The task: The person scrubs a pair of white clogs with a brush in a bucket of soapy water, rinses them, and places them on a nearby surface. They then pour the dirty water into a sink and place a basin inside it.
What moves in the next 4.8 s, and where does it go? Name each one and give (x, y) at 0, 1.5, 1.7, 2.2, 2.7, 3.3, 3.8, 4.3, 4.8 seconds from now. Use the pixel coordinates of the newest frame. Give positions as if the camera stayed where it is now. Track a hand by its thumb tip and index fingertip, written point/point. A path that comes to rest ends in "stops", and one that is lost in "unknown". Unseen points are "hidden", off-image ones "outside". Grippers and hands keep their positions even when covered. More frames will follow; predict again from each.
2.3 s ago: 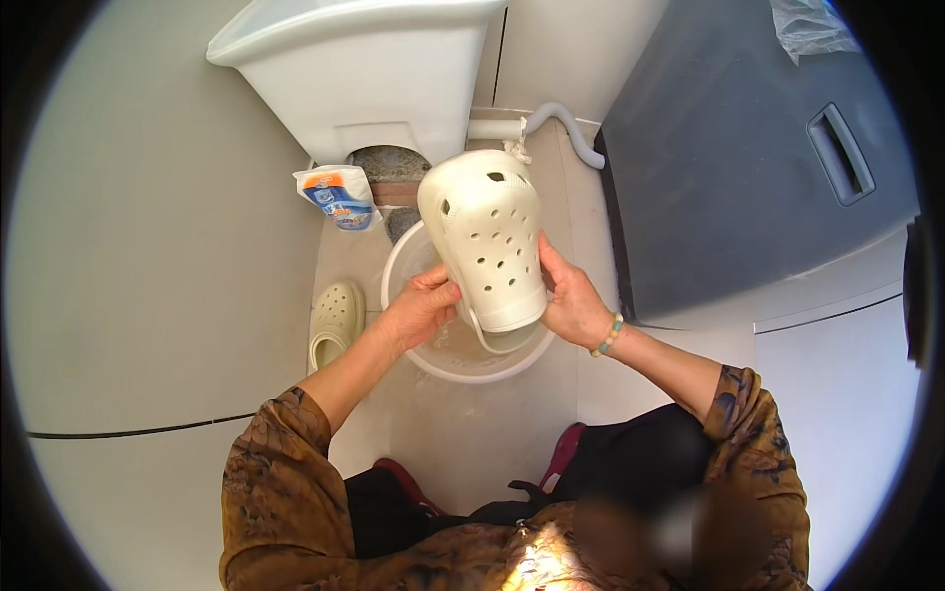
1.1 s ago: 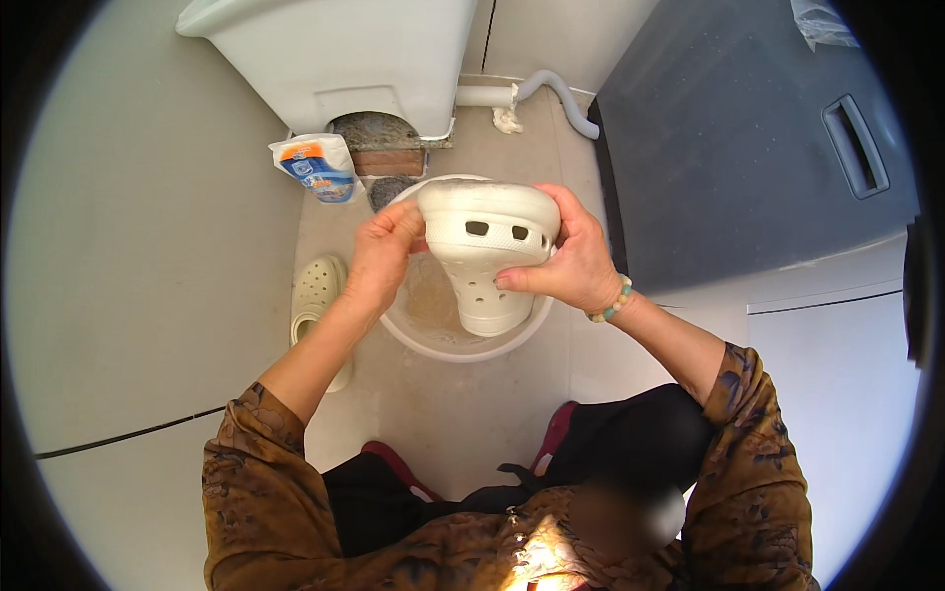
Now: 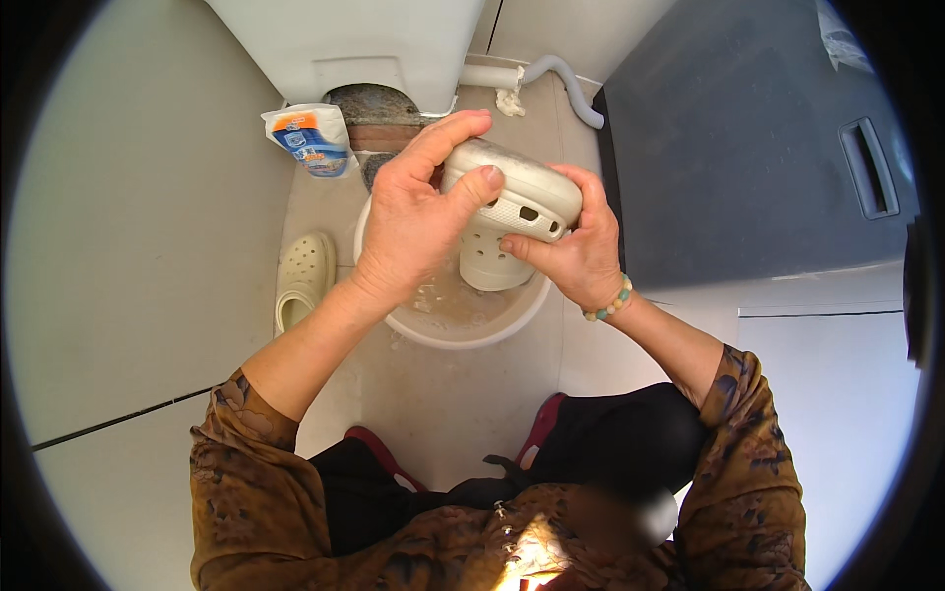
white clog: (505, 210) (500, 231) (500, 235) (497, 297) (503, 222) (505, 227) (509, 216) (530, 186) hidden
left hand: (499, 176)/(489, 125) (434, 255)/(434, 256) (418, 250)/(424, 253) (539, 217)/(541, 178) (479, 115)/(508, 137) (461, 213)/(467, 220) (458, 230)/(448, 193) (474, 294)/(466, 154) unknown
right hand: (505, 244)/(547, 172) (508, 254)/(525, 187) (505, 257)/(524, 196) (495, 217)/(509, 198) (515, 222)/(534, 186) (549, 239)/(537, 174) (562, 207)/(537, 185) (615, 179)/(546, 164) (622, 186)/(557, 172)

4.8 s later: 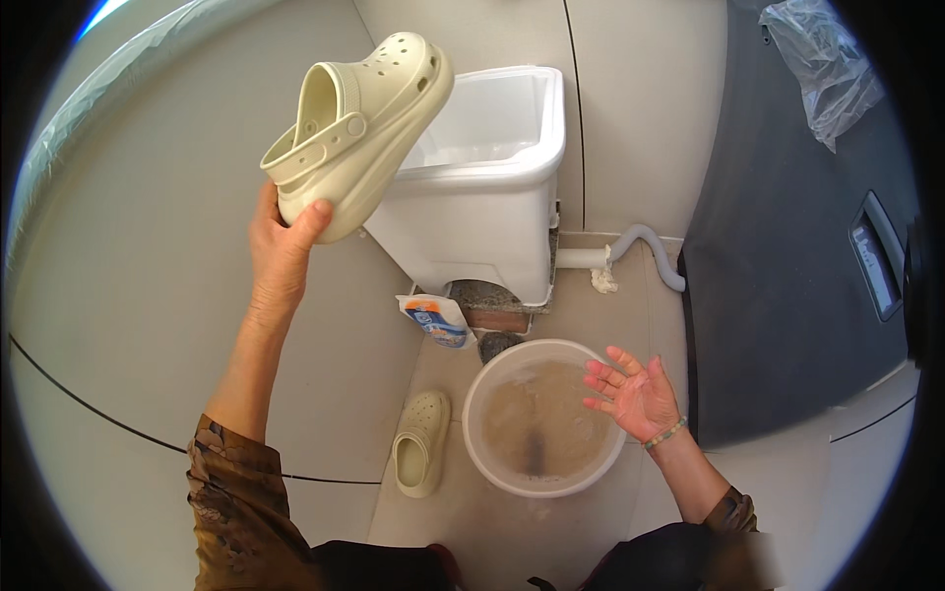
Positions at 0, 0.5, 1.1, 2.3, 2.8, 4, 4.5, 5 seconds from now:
white clog: (359, 136) (518, 90) (523, 95) (521, 48) (537, 56) hidden hidden hidden
white clog: (421, 442) (421, 442) (421, 442) hidden hidden (432, 409) (432, 405) (578, 343)
left hand: (336, 197)/(314, 166) (517, 104)/(472, 103) (520, 97)/(484, 112) (565, 60)/(505, 73) (574, 61)/(509, 61) (437, 463)/(432, 445) (412, 437)/(408, 438) (515, 427)/(502, 412)
right hand: (661, 354)/(612, 350) (658, 353)/(616, 349) (650, 353)/(612, 352) (649, 362)/(620, 362) (649, 362)/(621, 363) (639, 370)/(619, 377) (625, 379)/(612, 384) (614, 381)/(590, 383)

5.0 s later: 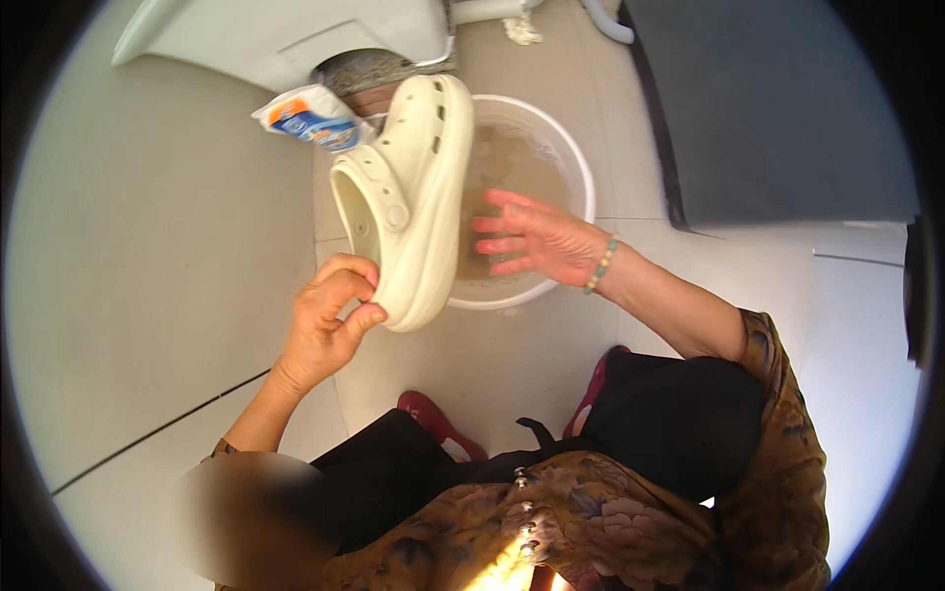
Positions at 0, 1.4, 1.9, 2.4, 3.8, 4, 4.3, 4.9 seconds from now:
white clog: (409, 201) (522, 204) (522, 224) (506, 206) (482, 208) stops
scrub brush with red bristles: hidden (509, 263) (456, 227) (463, 219) (495, 295) (500, 287) (507, 291) (490, 269)
left hand: (394, 315)/(372, 301) (522, 223)/(505, 205) (460, 204)/(461, 214) (455, 188)/(456, 194) (474, 320)/(486, 314) (480, 318)/(501, 308) (529, 327)/(484, 270) (508, 301)/(477, 261)
right hand: (513, 207)/(492, 200) (541, 188)/(525, 190) (533, 205)/(531, 215) (519, 202)/(528, 200) (501, 215)/(506, 211) (500, 212)/(504, 205) (500, 216)/(504, 210) (498, 212)/(505, 213)

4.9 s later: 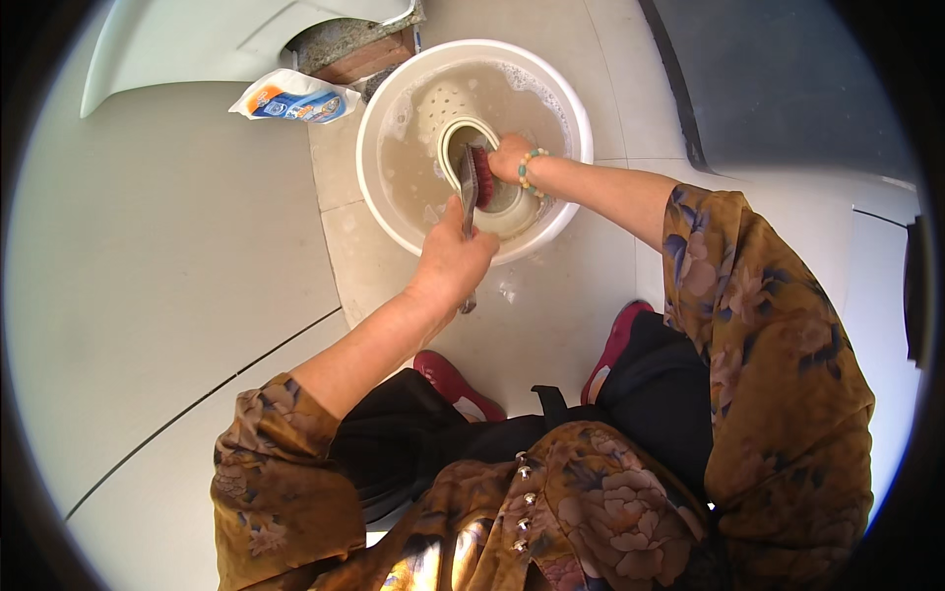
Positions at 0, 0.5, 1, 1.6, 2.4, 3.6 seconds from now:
scrub brush with red bristles: (471, 211) (455, 177) (457, 189) (450, 162) (452, 168) (476, 232)
left hand: (492, 245)/(459, 206) (461, 207)/(450, 166) (458, 229)/(454, 201) (452, 180)/(449, 159) (458, 191)/(453, 174) (451, 281)/(466, 237)
right hand: (485, 157)/(495, 159) (490, 166)/(494, 152) (488, 168)/(489, 152) (488, 170)/(487, 152) (489, 169)/(489, 153) (468, 140)/(476, 152)

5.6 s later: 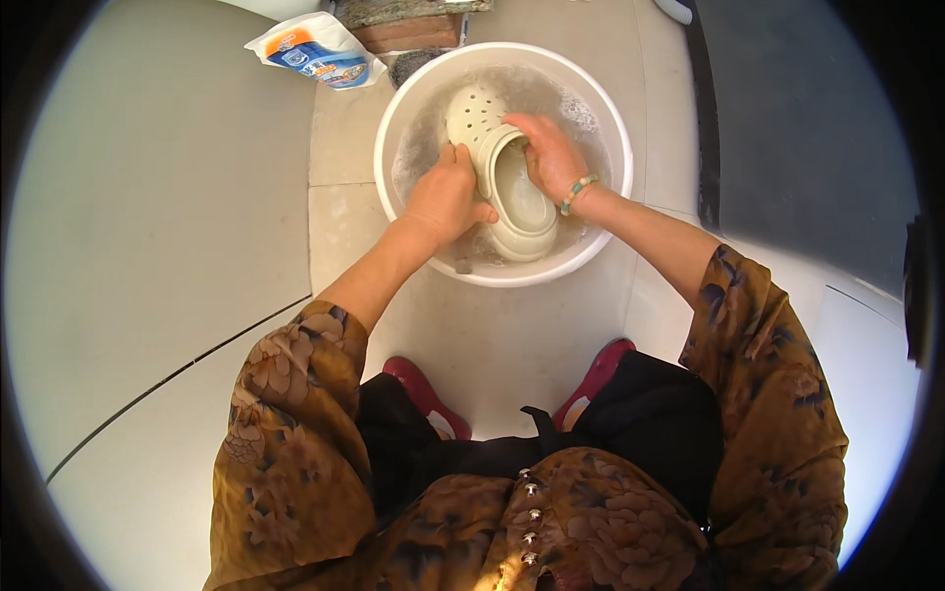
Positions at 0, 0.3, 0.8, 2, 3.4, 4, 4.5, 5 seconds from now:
white clog: (501, 171) (496, 174) (496, 170) (482, 152) (475, 174) (473, 173) (477, 170) (484, 164)
scrub brush with red bristles: hidden hidden hidden hidden (405, 184) (438, 128) (435, 142) (421, 154)
left hand: (489, 211)/(464, 157) (478, 184)/(464, 184) (489, 198)/(477, 174) (475, 187)/(465, 174) (398, 204)/(407, 170) (425, 140)/(440, 111) (415, 165)/(435, 129) (414, 161)/(422, 136)
right hand: (533, 146)/(508, 118) (520, 154)/(489, 127) (524, 164)/(506, 151) (469, 123)/(461, 120) (518, 144)/(497, 136) (514, 144)/(495, 135) (514, 147)/(496, 139) (501, 119)/(494, 111)

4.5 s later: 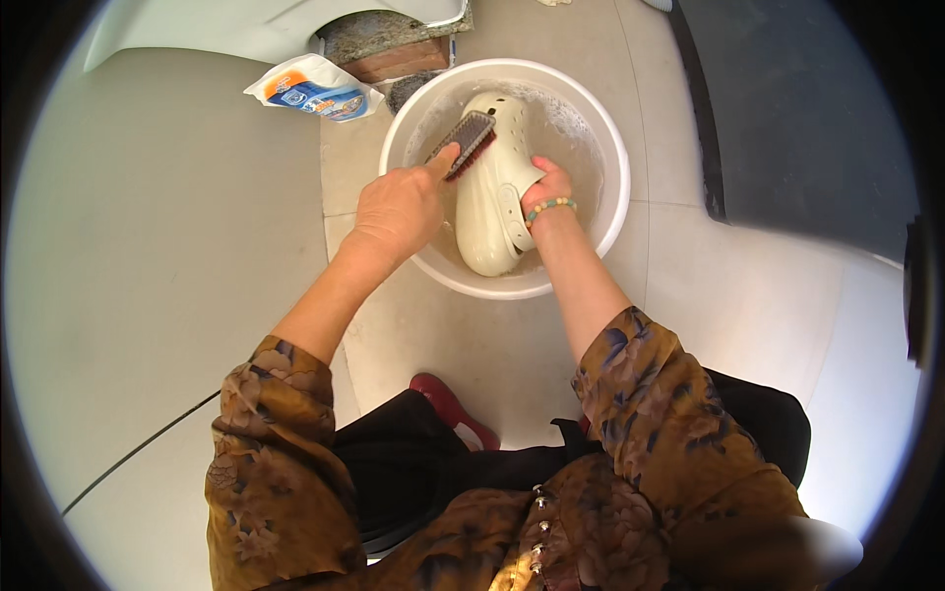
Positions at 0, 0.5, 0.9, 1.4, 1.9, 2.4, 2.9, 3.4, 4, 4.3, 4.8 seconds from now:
white clog: (495, 183) (502, 177) (507, 184) (475, 180) (472, 187) (453, 202) (490, 175) (538, 200) (534, 213) (546, 219) (538, 213)
scrub brush with red bristles: (450, 160) (437, 172) (442, 138) (387, 120) (405, 103) (385, 113) (364, 145) (435, 165) (439, 169) (498, 205) (446, 179)
left hand: (432, 185)/(449, 146) (430, 181)/(435, 154) (435, 152)/(442, 127) (372, 157)/(381, 115) (383, 144)/(398, 95) (370, 145)/(380, 100) (348, 176)/(356, 139) (429, 174)/(436, 151) (430, 177)/(435, 147) (486, 234)/(503, 191) (446, 189)/(447, 163)
right hand: (531, 156)/(511, 149) (516, 129)/(507, 121) (524, 138)/(504, 137) (508, 156)/(475, 143) (503, 165)/(465, 148) (494, 184)/(454, 170) (459, 209)/(457, 210) (480, 216)/(488, 203) (472, 240)/(480, 232) (456, 224)/(455, 209) (484, 248)/(479, 224)

